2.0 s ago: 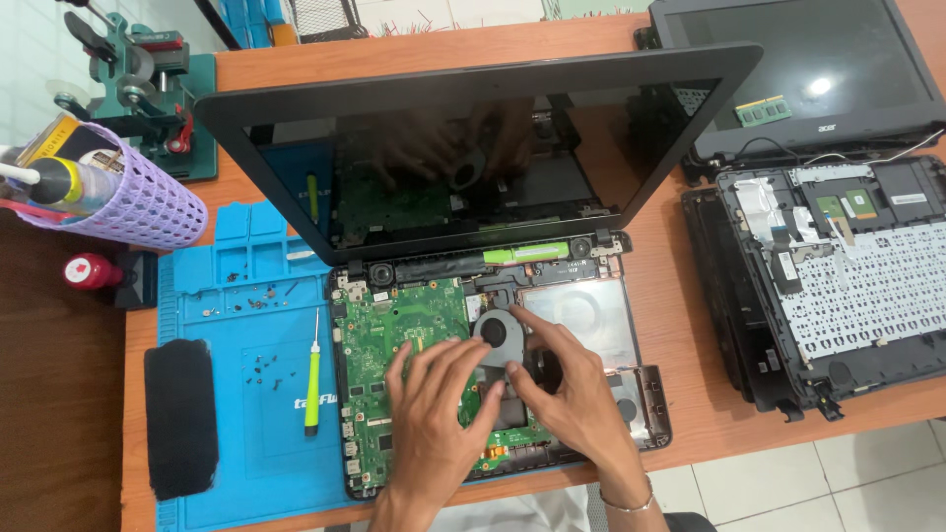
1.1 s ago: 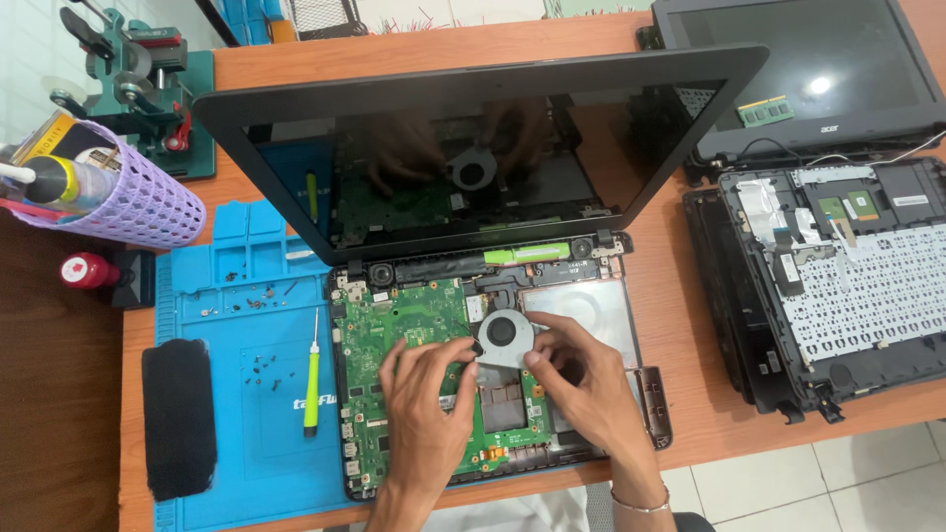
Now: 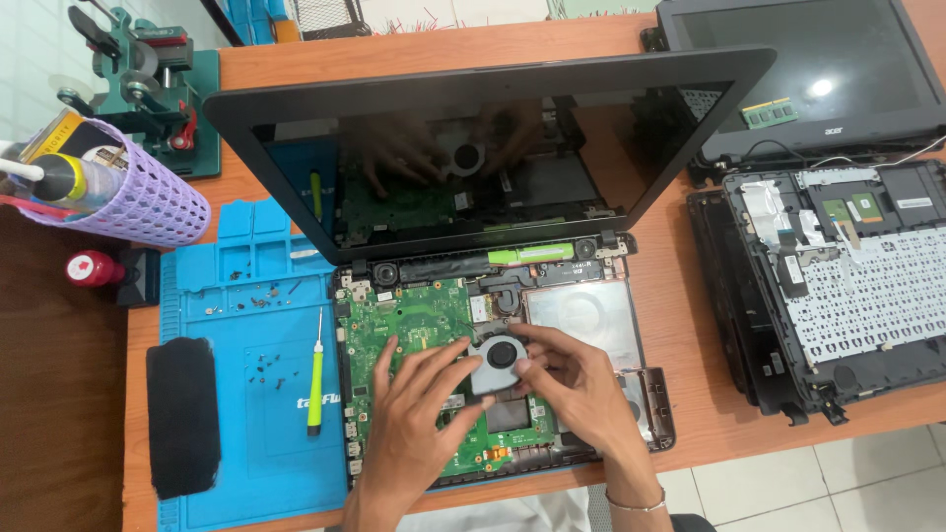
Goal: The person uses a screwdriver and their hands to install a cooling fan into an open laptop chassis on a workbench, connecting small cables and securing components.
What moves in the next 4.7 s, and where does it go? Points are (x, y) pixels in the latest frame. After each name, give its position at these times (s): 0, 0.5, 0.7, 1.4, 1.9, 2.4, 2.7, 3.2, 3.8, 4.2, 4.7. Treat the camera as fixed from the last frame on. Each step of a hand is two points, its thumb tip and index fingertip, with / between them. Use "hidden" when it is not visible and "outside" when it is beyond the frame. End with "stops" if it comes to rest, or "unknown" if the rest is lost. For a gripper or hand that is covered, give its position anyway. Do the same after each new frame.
silver laptop cooling fan: (498, 362) (484, 333) (484, 332) (489, 334) (496, 353) stops
left hand: (486, 407)/(476, 361) (458, 334)/(451, 306) (458, 331)/(449, 299) (458, 337)/(449, 313) (465, 383)/(459, 374) (489, 412)/(472, 377) (489, 408)/(473, 376) (487, 400)/(474, 378) (462, 398)/(478, 371) (479, 400)/(477, 369) (485, 394)/(481, 359)
right hand: (519, 370)/(511, 332) (516, 344)/(517, 331) (515, 341)/(516, 331) (519, 339)/(519, 328) (529, 347)/(518, 336) (528, 358)/(525, 331) (526, 360)/(523, 334) (526, 360)/(521, 334) (527, 358)/(526, 326) stops

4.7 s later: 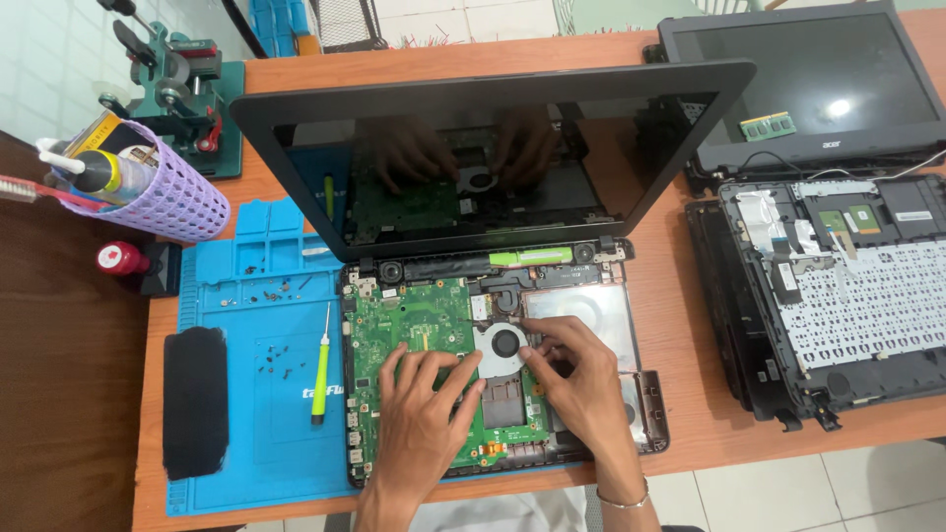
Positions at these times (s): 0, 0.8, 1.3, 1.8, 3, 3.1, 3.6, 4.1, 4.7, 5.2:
left hand: (481, 389)/(478, 355) (492, 388)/(486, 348) (491, 390)/(486, 355) (488, 388)/(481, 350) (483, 387)/(481, 342) (483, 377)/(480, 330) (476, 357)/(479, 311) (478, 352)/(477, 333) (489, 384)/(480, 336) (487, 388)/(479, 335)

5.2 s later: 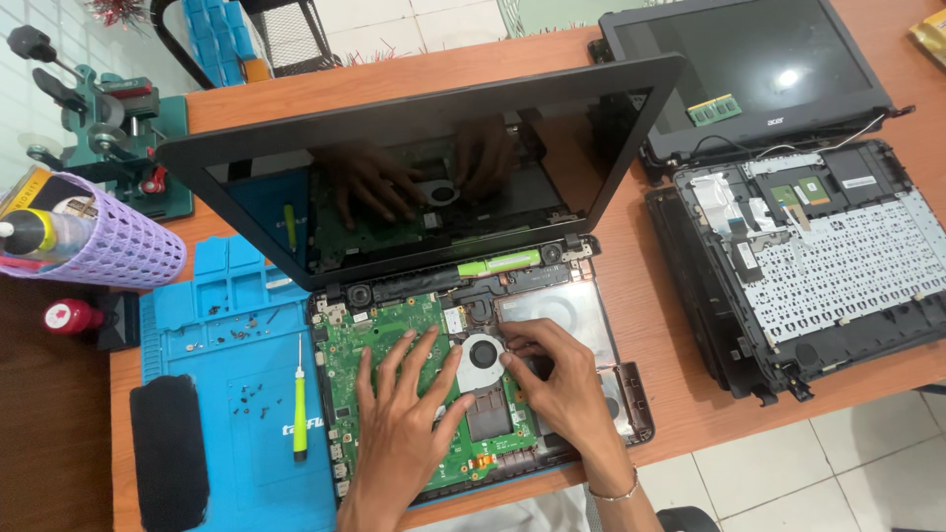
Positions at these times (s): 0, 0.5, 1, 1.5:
left hand: (471, 405)/(458, 353) (470, 405)/(457, 353) (464, 407)/(453, 356) (425, 399)/(427, 373)

